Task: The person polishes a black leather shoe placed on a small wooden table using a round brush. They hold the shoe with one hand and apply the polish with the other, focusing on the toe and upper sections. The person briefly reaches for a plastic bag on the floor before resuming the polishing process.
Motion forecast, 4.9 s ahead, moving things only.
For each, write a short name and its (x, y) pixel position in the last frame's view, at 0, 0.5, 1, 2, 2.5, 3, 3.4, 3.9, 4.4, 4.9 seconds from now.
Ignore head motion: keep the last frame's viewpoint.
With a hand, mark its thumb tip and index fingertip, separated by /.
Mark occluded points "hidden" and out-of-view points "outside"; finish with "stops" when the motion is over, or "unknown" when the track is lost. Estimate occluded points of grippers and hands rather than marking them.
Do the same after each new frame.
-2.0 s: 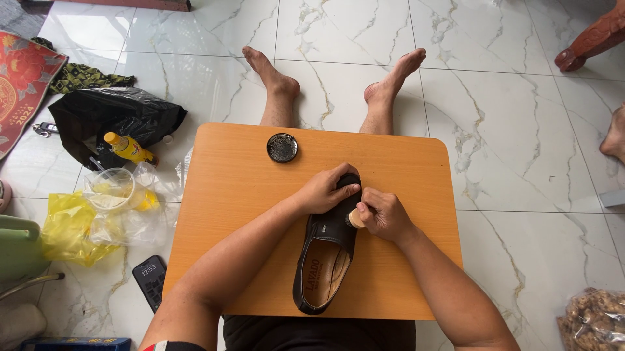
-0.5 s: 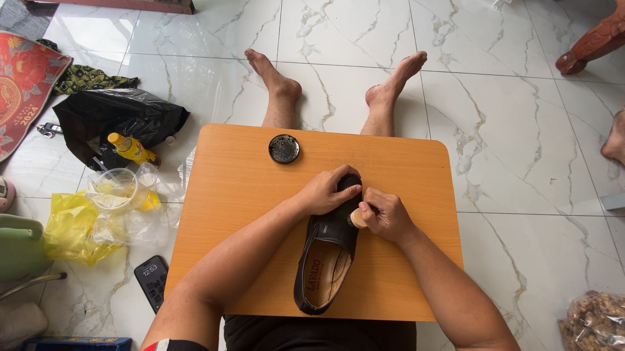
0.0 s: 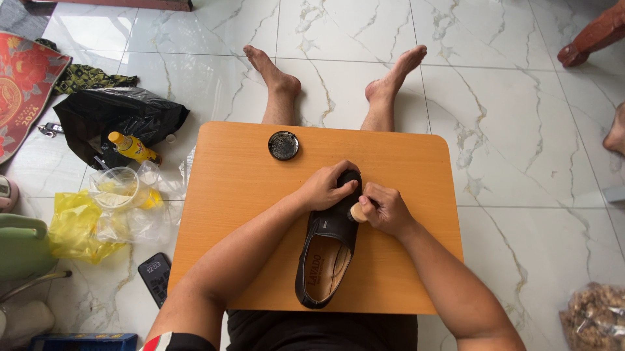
black leather shoe: (331, 238) (333, 238) (331, 238) (331, 238) (343, 234) (345, 230) (345, 232) (338, 232) stops
round wooden polish brush: (358, 212) (361, 200) (360, 207) (351, 216) (372, 184) (366, 181) (365, 182) (359, 188) (345, 200) (359, 185)
left hand: (356, 184)/(358, 172) (350, 187)/(359, 172) (348, 188)/(357, 172) (349, 186)/(354, 157) (338, 185)/(355, 161) (347, 180)/(353, 171) (347, 180)/(351, 168) (343, 180)/(345, 172) (343, 180)/(339, 170) (349, 183)/(345, 172)
right hand: (361, 196)/(370, 208) (362, 186)/(374, 199) (356, 199)/(374, 202) (347, 205)/(365, 213) (387, 174)/(381, 189) (379, 169)/(375, 187) (378, 172)/(382, 172) (368, 179)/(376, 191) (352, 193)/(354, 195) (371, 175)/(374, 182)

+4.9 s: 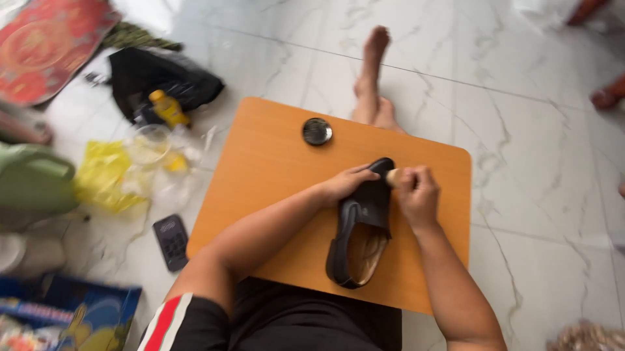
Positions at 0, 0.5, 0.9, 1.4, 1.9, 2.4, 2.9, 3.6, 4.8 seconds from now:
round wooden polish brush: (394, 178) (388, 188) (399, 176) (384, 197) (403, 173) (381, 195) (392, 187) (376, 199) (377, 202)
left hand: (383, 175)/(377, 165) (382, 166)/(383, 176) (379, 168)/(383, 175) (382, 170)/(385, 178) (379, 165)/(383, 175) (379, 166)/(383, 178) stops
right hand: (407, 171)/(408, 179) (393, 178)/(400, 187) (412, 166)/(413, 179) (388, 185)/(397, 196) (417, 163)/(417, 177) (384, 184)/(394, 193) (397, 177)/(406, 187) (379, 188)/(388, 197) (379, 189)/(389, 201)

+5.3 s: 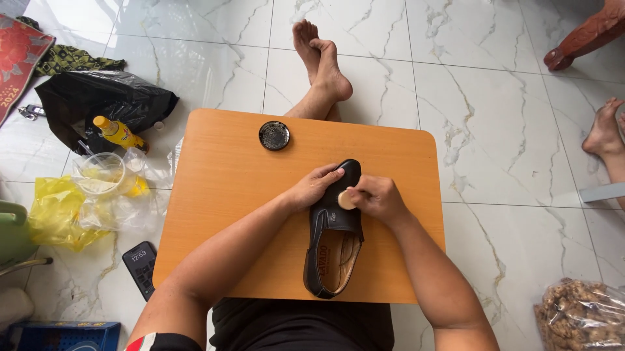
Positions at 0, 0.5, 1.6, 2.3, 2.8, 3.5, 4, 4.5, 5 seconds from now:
black leather shoe: (334, 229) (334, 229) (331, 231) (333, 232) (332, 227) (327, 245) (321, 239) stops
round wooden polish brush: (347, 199) (356, 193) (371, 168) (355, 195) (363, 181) (362, 174) (362, 205) (366, 212) (366, 209)
left hand: (345, 166)/(344, 179) (351, 183)/(350, 172) (347, 182)/(345, 176) (349, 177)/(347, 175) (343, 169)/(342, 165) (351, 173)/(353, 181) (327, 159)/(332, 170) (334, 162)/(343, 168) (337, 159)/(349, 165)
right hand: (344, 187)/(359, 197) (364, 190)/(365, 189) (379, 155)/(385, 178) (357, 177)/(366, 197) (371, 164)/(374, 187) (373, 163)/(369, 181) (368, 190)/(372, 207) (372, 197)/(374, 209) (373, 193)/(374, 205)

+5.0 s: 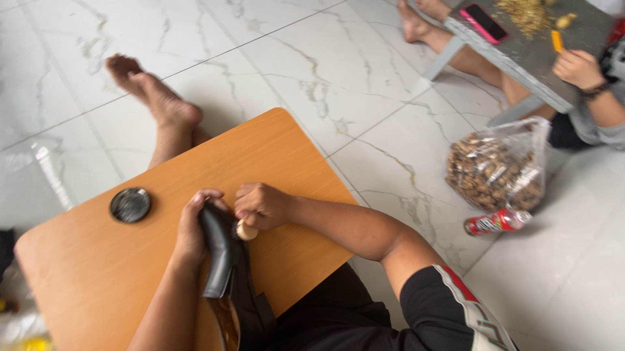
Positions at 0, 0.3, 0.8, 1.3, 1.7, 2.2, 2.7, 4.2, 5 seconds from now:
black leather shoe: (232, 276) (230, 281) (230, 280) (231, 279) (240, 274) (249, 268) (249, 269) (249, 266) (247, 261)
round wooden polish brush: (246, 229) (242, 234) (242, 232) (242, 226) (242, 218) (233, 202) (233, 203) stops
left hand: (198, 197)/(217, 193) (199, 200)/(218, 197) (199, 200)/(218, 199) (202, 198)/(219, 197) (213, 195)/(223, 198) (226, 212)/(224, 194) (230, 219)/(225, 197) (230, 218)/(223, 196) (225, 210)/(219, 191)
right hand: (241, 213)/(254, 219) (236, 218)/(250, 223) (235, 217)/(249, 223) (235, 208)/(251, 219) (236, 197)/(254, 212) (233, 186)/(251, 202) (231, 185)/(249, 203) (228, 187)/(250, 207) (230, 189)/(253, 208)

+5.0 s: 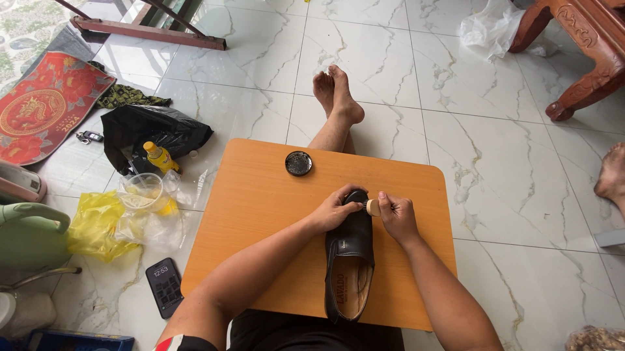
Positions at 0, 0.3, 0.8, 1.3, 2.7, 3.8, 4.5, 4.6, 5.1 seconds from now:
round wooden polish brush: (373, 207) (373, 207) (367, 204) (356, 220) (350, 211) (355, 210) (359, 205) (353, 213) (369, 200)
left hand: (361, 206)/(366, 190) (361, 207)/(361, 197) (358, 195)/(359, 194) (353, 187)/(367, 194) (349, 187)/(353, 192) (355, 183)/(364, 191) (352, 184)/(352, 184) (359, 182)/(359, 185) (358, 196)/(358, 197)
right hand: (382, 193)/(386, 218) (383, 193)/(387, 218) (377, 191)/(381, 210) (364, 203)/(369, 221) (350, 205)/(357, 211) (358, 205)/(366, 211) (367, 198)/(370, 204) (357, 203)/(364, 210) (377, 187)/(382, 206)

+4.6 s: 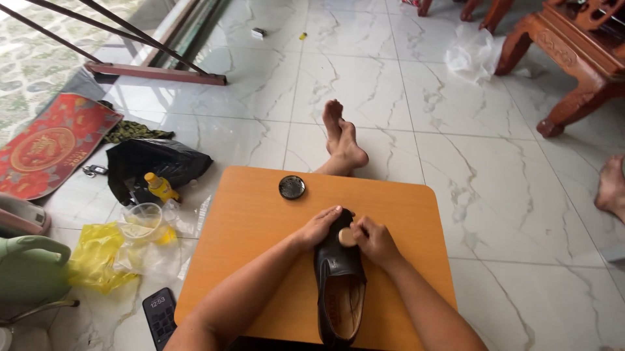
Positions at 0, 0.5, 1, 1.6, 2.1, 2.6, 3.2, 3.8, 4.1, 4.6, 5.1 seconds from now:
round wooden polish brush: (348, 237) (363, 223) (372, 215) (351, 235) (361, 220) (346, 235) (351, 239) (357, 230) (350, 239) (354, 230) (361, 224)
left hand: (351, 206)/(353, 209) (352, 220)/(352, 221) (355, 227)/(356, 219) (347, 229)/(353, 220) (340, 210)/(346, 221) stops
right hand: (351, 227)/(359, 234) (370, 210)/(375, 229) (386, 205)/(385, 223) (359, 218)/(369, 235) (372, 208)/(376, 227) (352, 221)/(364, 237) (354, 224)/(368, 240) (364, 217)/(372, 233) (354, 225)/(365, 240) (360, 218)/(371, 233) (368, 212)/(376, 230)

